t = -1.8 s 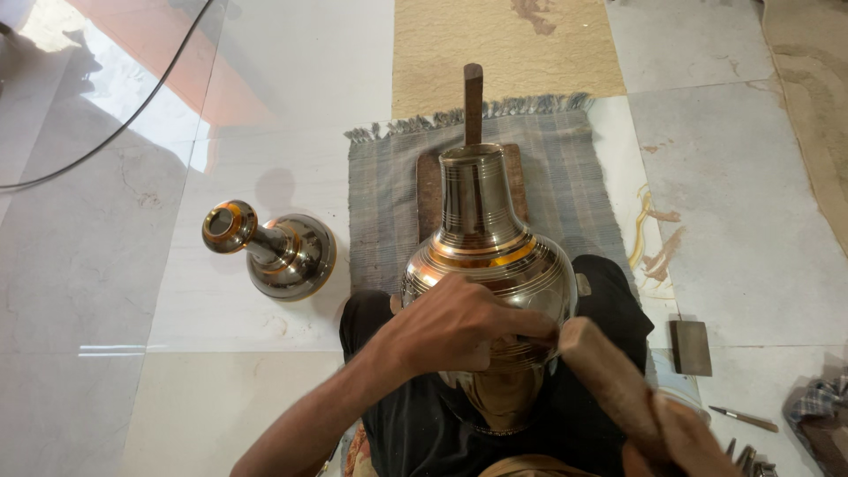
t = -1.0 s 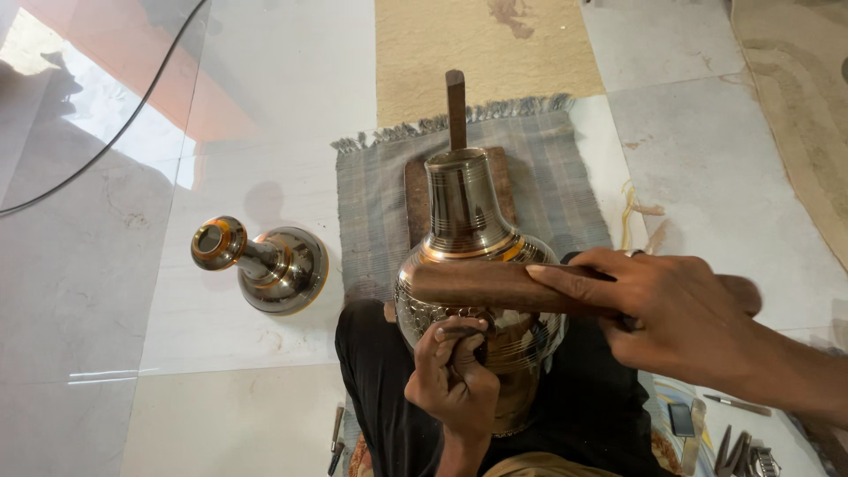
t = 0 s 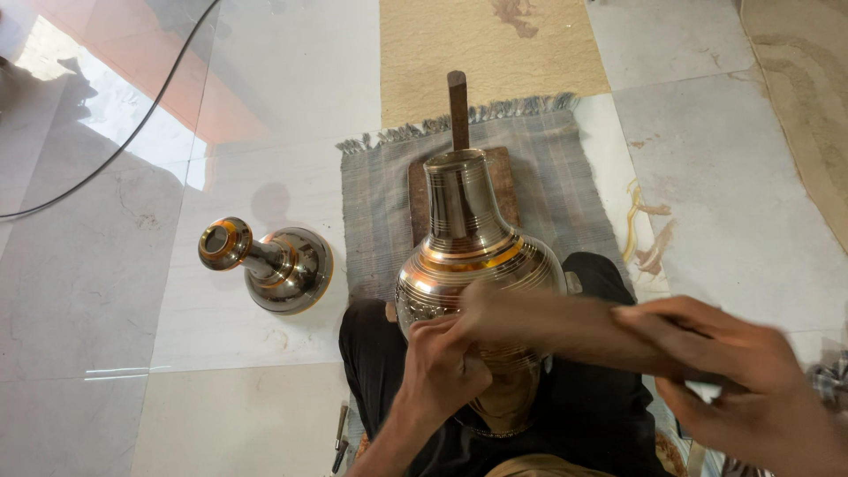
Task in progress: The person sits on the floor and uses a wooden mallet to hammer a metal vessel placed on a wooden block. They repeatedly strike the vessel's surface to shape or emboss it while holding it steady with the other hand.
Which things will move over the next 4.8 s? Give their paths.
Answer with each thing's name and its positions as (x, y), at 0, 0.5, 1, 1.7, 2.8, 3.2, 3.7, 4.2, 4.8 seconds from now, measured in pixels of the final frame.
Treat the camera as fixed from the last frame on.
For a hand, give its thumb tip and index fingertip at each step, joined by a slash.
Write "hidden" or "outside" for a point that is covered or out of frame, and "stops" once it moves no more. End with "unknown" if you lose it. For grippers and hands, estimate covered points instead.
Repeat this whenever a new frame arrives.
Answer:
wooden mallet stick: (603, 334) (605, 386) (607, 369) (670, 323) (547, 293) (568, 286) (587, 298) (628, 296) (677, 409)
small metal chisel: (476, 354) (500, 338) (525, 321) (511, 313) (453, 370) (454, 350) (471, 320) (492, 310) (534, 331)
left hand: (471, 344)/(487, 322) (483, 351)/(518, 338) (480, 328)/(539, 309) (471, 321)/(518, 292) (462, 344)/(448, 321) (464, 319)/(471, 312) (469, 326)/(495, 295) (476, 318)/(508, 286) (492, 319)/(554, 324)
right hand: (663, 375)/(613, 310) (671, 420)/(661, 376) (608, 422)/(629, 362) (668, 384)/(675, 331) (580, 306)/(478, 289) (619, 324)/(517, 278) (644, 347)/(599, 267) (670, 357)/(654, 286) (615, 417)/(627, 362)

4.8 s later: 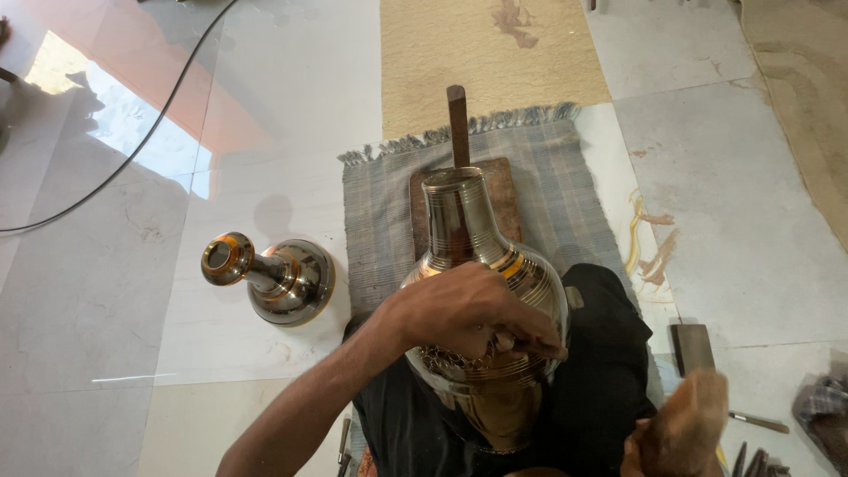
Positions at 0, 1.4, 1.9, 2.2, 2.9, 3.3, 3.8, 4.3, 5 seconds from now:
wooden mallet stick: (686, 427) (559, 277) (520, 274) (539, 276) (565, 307) (638, 325) (562, 270) (484, 282) (587, 304)
small metal chisel: (537, 347) (453, 346) (452, 346) (457, 345) (474, 305) (494, 316) (447, 342) (448, 352) (469, 330)
left hand: (494, 334)/(556, 340) (456, 342)/(453, 303) (456, 333)/(444, 310) (462, 330)/(464, 301) (465, 303)/(480, 280) (465, 304)/(508, 292) (454, 323)/(458, 289) (447, 343)/(438, 315) (467, 318)/(480, 319)
right hand: (622, 433)/(634, 377) (628, 313)/(521, 265) (577, 310)/(473, 248) (594, 302)/(492, 258) (614, 365)/(594, 287) (645, 381)/(653, 312) (638, 294)/(515, 244) (566, 296)/(440, 252) (677, 359)/(610, 281)

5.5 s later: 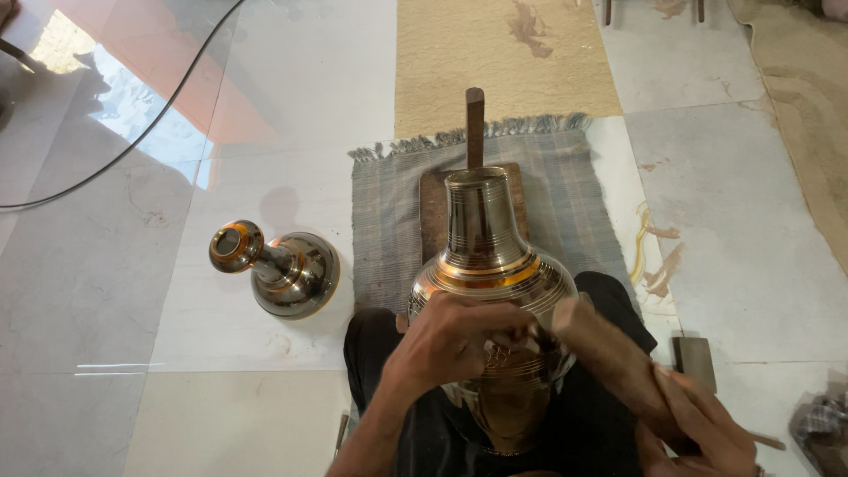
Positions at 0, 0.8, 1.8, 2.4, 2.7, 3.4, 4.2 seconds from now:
wooden mallet stick: (625, 374) (565, 288) (586, 353) (568, 334) (576, 327) (612, 379) (680, 419)
small metal chisel: (519, 339) (465, 332) (480, 334) (470, 385) (474, 366) (512, 365) (555, 364)
left hand: (485, 326)/(530, 326) (464, 319)/(480, 288) (483, 336)/(480, 316) (483, 360)/(471, 333) (486, 348)/(488, 337) (486, 347)/(534, 340) (503, 351)/(559, 358)
right hand: (648, 418)/(644, 365) (643, 325)/(571, 240) (602, 413)/(614, 351) (627, 375)/(534, 332) (635, 349)/(562, 304) (636, 430)/(653, 381) (619, 449)/(636, 399)

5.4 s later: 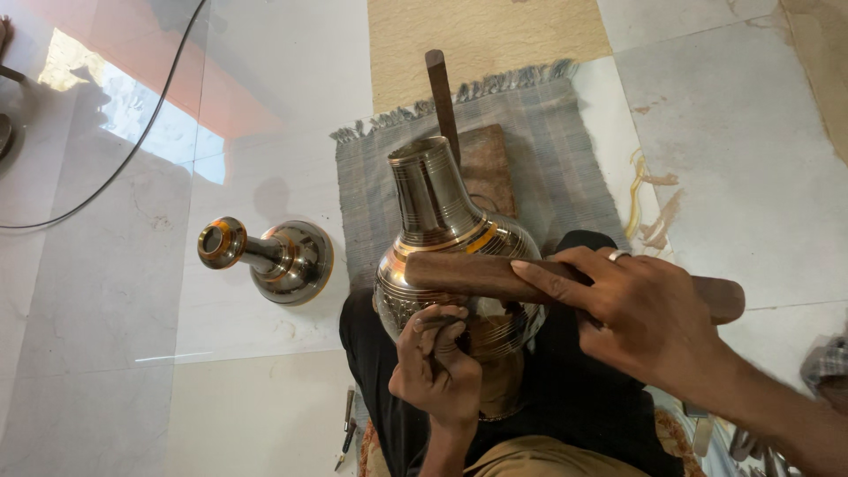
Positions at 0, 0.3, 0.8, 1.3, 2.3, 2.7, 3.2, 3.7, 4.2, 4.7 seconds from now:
wooden mallet stick: (543, 282) (468, 301) (541, 294) (590, 335) (658, 379) (604, 321) (568, 302) (545, 279) (523, 270) (581, 321)
small metal chisel: (439, 327) (430, 357) (435, 344) (461, 339) (519, 329) (478, 314) (446, 319) (438, 312) (443, 335) (465, 314)
left hand: (441, 319)/(427, 299) (439, 326)/(425, 317) (445, 318)/(454, 311) (462, 340)/(494, 306) (459, 322)/(527, 322) (448, 335)/(489, 290) (435, 305)/(450, 294) (439, 314)/(426, 289) (450, 324)/(455, 288) (459, 329)/(491, 296)
right hand: (593, 316)/(516, 257) (569, 322)/(485, 263) (615, 326)/(542, 266) (654, 396)/(639, 331) (628, 414)/(650, 359) (640, 385)/(637, 314) (623, 350)/(594, 270) (611, 317)/(538, 258) (601, 292)/(516, 246) (648, 383)/(618, 311)

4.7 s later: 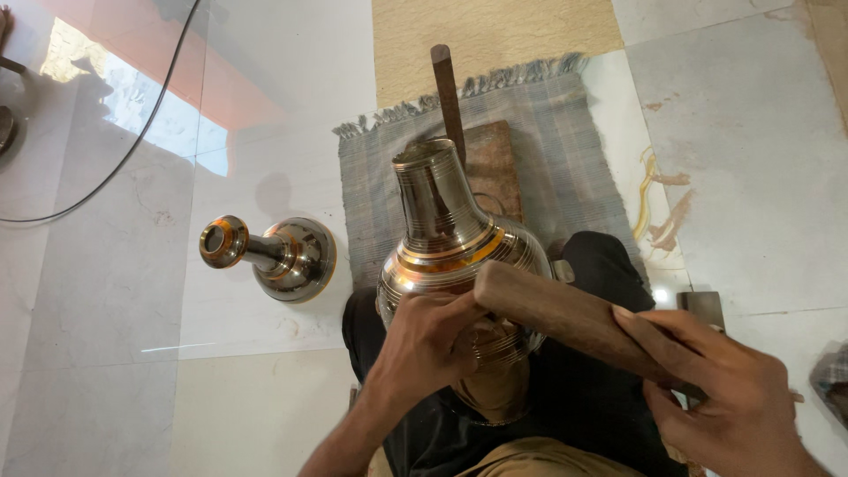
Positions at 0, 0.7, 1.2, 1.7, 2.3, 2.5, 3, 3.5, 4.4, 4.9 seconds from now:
wooden mallet stick: (590, 325) (563, 303) (575, 287) (596, 287) (597, 316) (608, 333) (648, 381) (585, 349) (582, 243) (548, 244)
small metal chisel: (470, 321) (465, 315) (458, 329) (494, 306) (480, 325) (485, 326) (513, 337) (477, 256) (478, 259) (474, 266)
large metal vase with orange band: (460, 265) (467, 270) (474, 260) (474, 260) (474, 260) (474, 260) (474, 260) (477, 275) (479, 249) (479, 249)
left hand: (464, 335)/(497, 302) (468, 309)/(472, 289) (466, 323)/(480, 292) (467, 330)/(491, 279) (467, 336)/(491, 293) (470, 346)/(496, 294) (497, 347)/(517, 317) (478, 270)/(497, 230) (464, 298)/(478, 248) (465, 296)/(474, 246)
right hand: (659, 389)/(629, 315) (607, 373)/(600, 302) (665, 333)/(607, 259) (655, 353)/(636, 260) (657, 364)/(638, 294) (663, 388)/(643, 312) (659, 378)/(691, 351) (600, 409)/(617, 349) (652, 297)/(622, 221) (642, 300)/(576, 228)

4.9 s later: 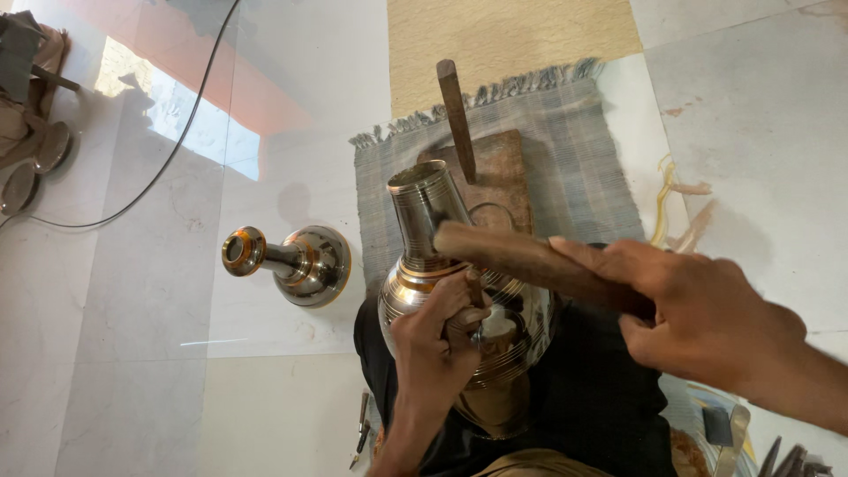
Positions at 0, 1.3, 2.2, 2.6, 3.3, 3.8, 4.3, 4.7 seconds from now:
wooden mallet stick: (550, 269) (641, 354) (542, 276) (555, 286) (638, 338) (635, 400) (651, 328) (572, 311)
small metal chisel: (470, 291) (519, 315) (446, 365) (476, 311) (512, 312) (540, 349) (493, 325) (450, 368)
left hand: (462, 321)/(470, 272) (480, 329)/(541, 303) (455, 351)/(450, 302) (475, 332)/(481, 287) (464, 335)/(519, 298) (487, 335)/(558, 344) (457, 350)/(493, 305) (461, 349)/(471, 315)
right hand: (646, 332)/(581, 253) (651, 419)/(683, 364) (654, 322)/(563, 261) (622, 340)/(580, 265) (653, 394)/(671, 335) (630, 427)/(644, 375) (677, 389)/(693, 320) (668, 347)/(575, 286)

